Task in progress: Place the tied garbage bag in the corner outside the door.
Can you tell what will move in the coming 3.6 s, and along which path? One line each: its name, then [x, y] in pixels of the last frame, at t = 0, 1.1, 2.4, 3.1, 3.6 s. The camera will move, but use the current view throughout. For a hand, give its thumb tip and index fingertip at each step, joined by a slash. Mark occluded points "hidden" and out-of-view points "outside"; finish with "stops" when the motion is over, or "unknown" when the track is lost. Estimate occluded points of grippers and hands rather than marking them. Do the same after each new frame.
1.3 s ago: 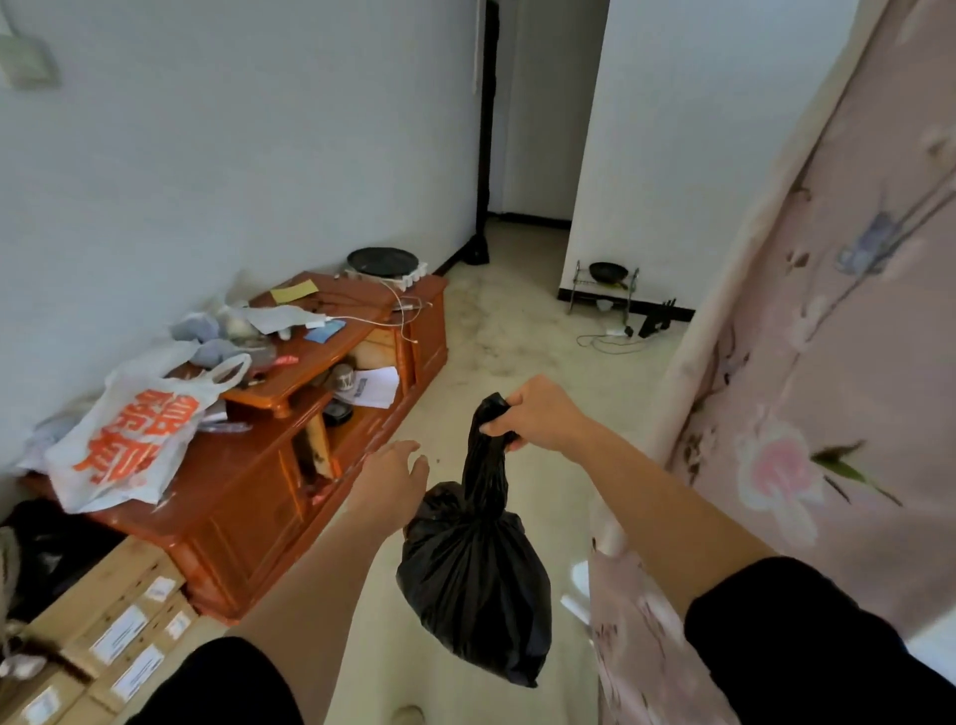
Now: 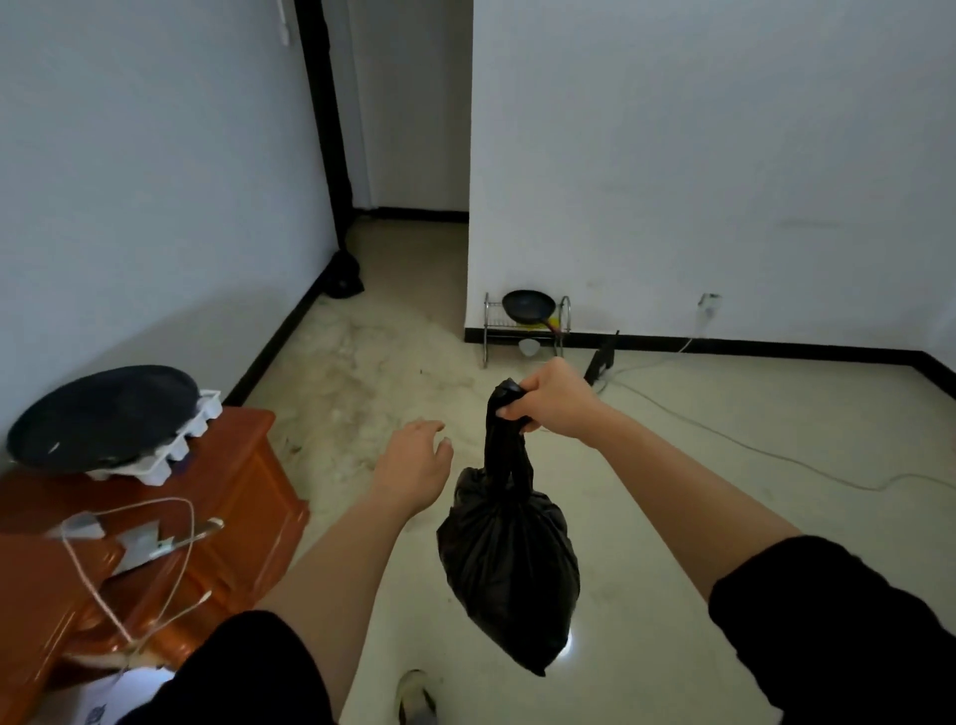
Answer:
tied black garbage bag: [509, 556] [369, 217] [316, 187] [312, 226] [318, 246]
left hand: [447, 434]/[439, 419] [340, 194]/[336, 196] [292, 170]/[290, 172] [281, 211]/[280, 207] [284, 214]/[284, 213]
right hand: [500, 413]/[504, 411] [361, 173]/[365, 177] [309, 173]/[311, 177] [314, 222]/[318, 221] [322, 244]/[322, 236]

